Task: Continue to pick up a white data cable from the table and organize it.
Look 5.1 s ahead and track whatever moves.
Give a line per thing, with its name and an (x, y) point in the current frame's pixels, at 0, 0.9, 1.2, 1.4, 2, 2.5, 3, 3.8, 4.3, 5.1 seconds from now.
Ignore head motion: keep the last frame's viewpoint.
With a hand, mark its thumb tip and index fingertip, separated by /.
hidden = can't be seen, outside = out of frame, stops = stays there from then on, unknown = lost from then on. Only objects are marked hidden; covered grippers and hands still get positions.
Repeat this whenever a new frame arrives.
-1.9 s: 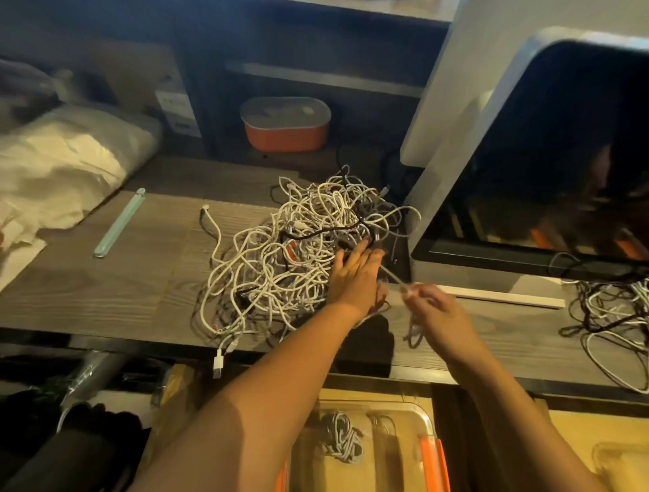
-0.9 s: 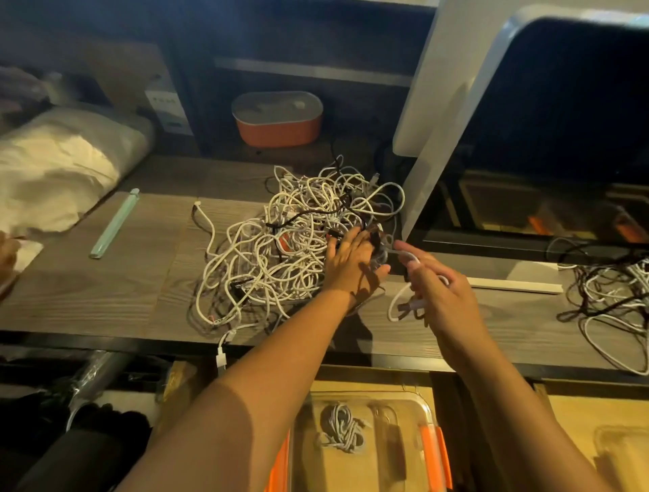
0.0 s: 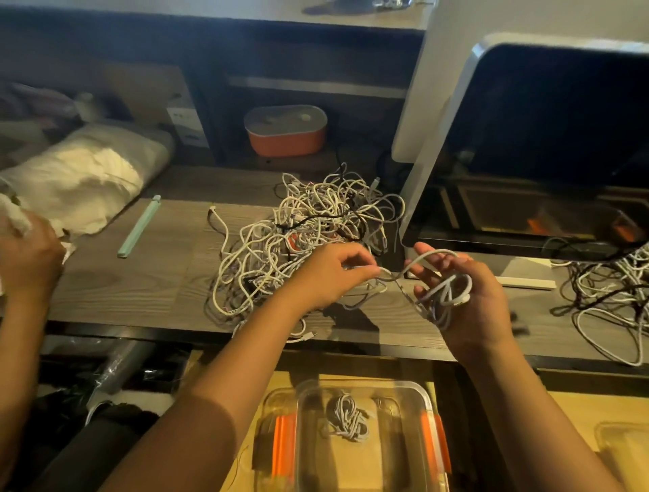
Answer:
white data cable: (434, 287) (427, 304) (406, 343) (400, 342) (385, 323) (420, 265) (354, 313) (373, 301) (353, 300) (374, 300)
left hand: (379, 266)/(382, 266) (366, 277)/(372, 283) (369, 279)/(374, 288) (361, 275)/(360, 269) (382, 270)/(395, 264) (356, 305)/(349, 318) (348, 229)/(366, 212) (375, 321)/(365, 302) (360, 290)/(376, 263) (372, 299)/(364, 276)
right hand: (447, 255)/(426, 253) (425, 262)/(408, 270) (421, 275)/(404, 265) (390, 303)/(384, 273) (408, 272)/(393, 269) (445, 262)/(424, 262) (348, 323)/(344, 343) (383, 299)/(388, 317) (377, 297)/(371, 329) (388, 296)/(380, 305)

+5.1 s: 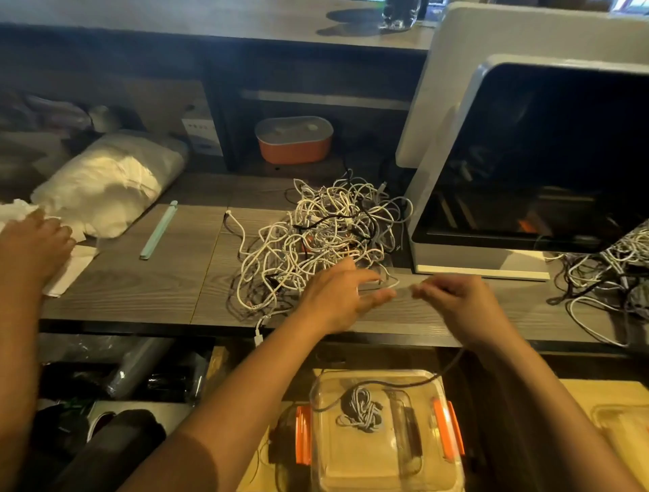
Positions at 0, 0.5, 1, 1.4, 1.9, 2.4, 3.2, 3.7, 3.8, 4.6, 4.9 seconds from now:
white data cable: (396, 287) (383, 282) (374, 308) (393, 282) (390, 266) (384, 267) (377, 277) (380, 302) (391, 279) (374, 292) (378, 306)
left hand: (394, 286)/(382, 269) (382, 279)/(401, 259) (383, 243)/(379, 243) (394, 299)/(377, 263) (398, 245)/(420, 226) (410, 261)/(381, 253) (375, 204)/(382, 202) (394, 265)/(384, 257) (408, 275)/(390, 273) (374, 245)/(389, 253) (382, 264)/(407, 292)
right hand: (410, 281)/(403, 290) (406, 273)/(401, 288) (364, 315)/(355, 322) (418, 269)/(410, 270) (378, 288)/(369, 318) (402, 294)/(398, 298) (359, 298)/(349, 300) (398, 304)/(395, 309) (411, 281)/(406, 284) (349, 316)/(341, 323) (363, 318)/(367, 298)

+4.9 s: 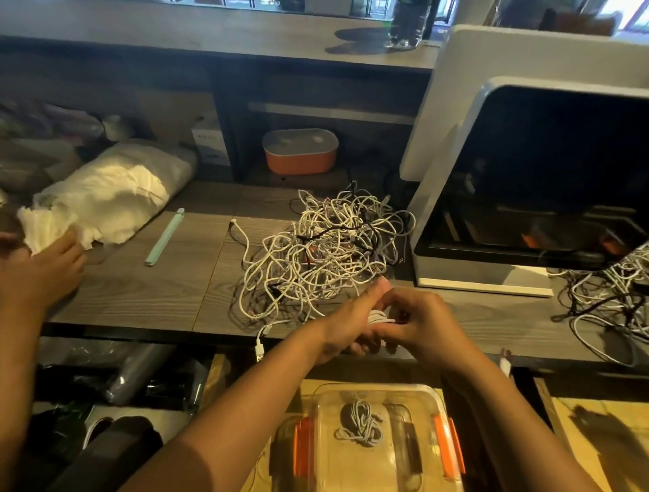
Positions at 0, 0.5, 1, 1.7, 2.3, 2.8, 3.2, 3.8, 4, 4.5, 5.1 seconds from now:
white data cable: (379, 319) (388, 308) (391, 355) (359, 303) (407, 318) (375, 310) (384, 298) (380, 297) (367, 292) (400, 304) (391, 321)
left hand: (384, 276)/(409, 305) (375, 280)/(386, 303) (405, 315)/(384, 350) (339, 264)/(349, 302) (390, 270)/(402, 303) (351, 286)/(380, 310) (383, 288)/(399, 299) (357, 277)/(384, 289) (353, 296)/(380, 299) (372, 271)/(402, 286) (379, 289)/(406, 316)
right hand: (364, 330)/(369, 310) (382, 301)/(375, 307) (403, 330)/(396, 329) (353, 354)/(349, 356) (401, 302)/(397, 312) (382, 342)/(373, 342) (419, 298)/(417, 318) (404, 299)/(408, 280) (376, 310)/(371, 302) (406, 309)/(401, 294) (398, 331)/(385, 305)

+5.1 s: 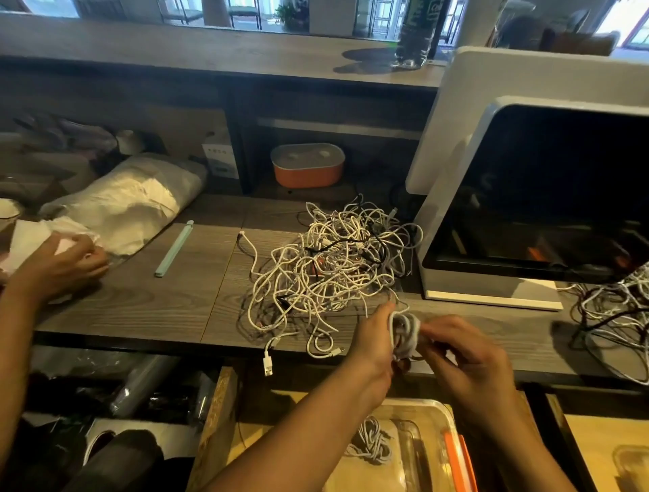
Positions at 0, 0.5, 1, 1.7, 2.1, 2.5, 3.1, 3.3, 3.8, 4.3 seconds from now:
white data cable: (404, 335) (391, 340) (396, 346) (389, 342) (375, 325) (392, 316) (409, 332) (416, 358) (403, 431) (424, 427)
left hand: (390, 302)/(418, 329) (384, 313)/(400, 336) (385, 307)/(406, 334) (362, 300)/(379, 340) (337, 291)/(359, 319) (356, 279)/(379, 302) (378, 298)/(394, 324) (388, 320)/(389, 337) (378, 410)/(387, 425) (387, 408)/(391, 406)
right hand: (412, 345)/(400, 318) (409, 359)/(386, 331) (418, 380)/(419, 352) (382, 361)/(376, 343) (392, 330)/(396, 328) (380, 347)/(393, 296) (400, 355)/(403, 310) (403, 373)/(405, 341) (387, 454)/(390, 424) (407, 426)/(405, 409)

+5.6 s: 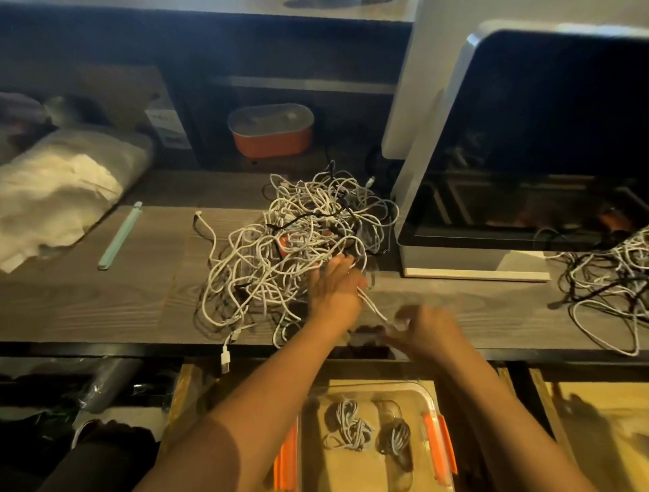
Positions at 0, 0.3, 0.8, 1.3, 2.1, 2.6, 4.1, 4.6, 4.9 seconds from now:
white data cable: (373, 307) (386, 278) (374, 315) (411, 271) (410, 284) (424, 288) (410, 329) (396, 330) (398, 338)
left hand: (363, 275)/(363, 272) (366, 284)/(366, 264) (366, 278)/(366, 257) (373, 284)/(378, 262) (365, 296)/(367, 275) (370, 292)/(360, 273) (345, 269)/(344, 249) (333, 325)/(356, 320) (366, 318)/(369, 277)
right hand: (377, 328)/(387, 316) (400, 270)/(377, 267) (373, 337)/(375, 343) (410, 270)/(404, 282) (411, 263)/(391, 254) (415, 269)/(417, 276) (345, 335)/(334, 343) (409, 286)/(411, 308) (410, 288)/(405, 313)

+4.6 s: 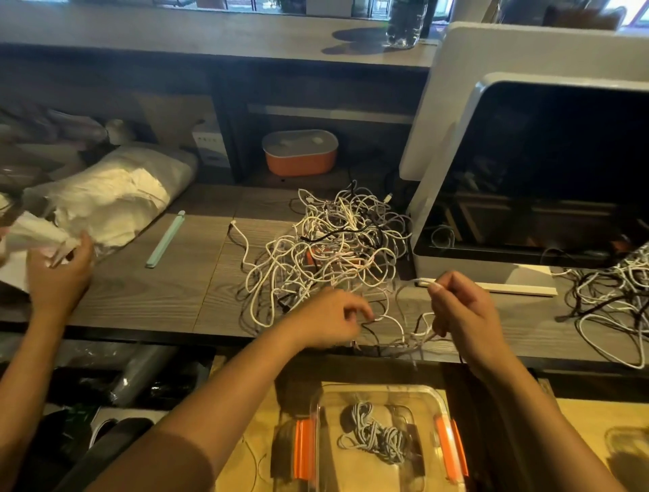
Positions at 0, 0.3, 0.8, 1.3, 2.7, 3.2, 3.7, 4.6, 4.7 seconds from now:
white data cable: (416, 320) (418, 325) (419, 309) (422, 297) (422, 356) (428, 339) (440, 327) (437, 317) (436, 315)
left hand: (358, 320)/(378, 316) (388, 312)/(391, 277) (399, 327)/(407, 311) (375, 276)/(396, 266) (376, 250)/(386, 273) (379, 293)/(377, 304) (395, 297)/(406, 293) (370, 317)/(381, 317) (378, 307)/(395, 292)
right hand: (427, 283)/(429, 303) (428, 285)/(424, 305) (447, 274)/(438, 291) (440, 283)/(431, 302) (381, 331)/(382, 355) (415, 309)/(407, 306) (435, 285)/(432, 299) (443, 293)/(439, 291) (445, 294)/(441, 292)

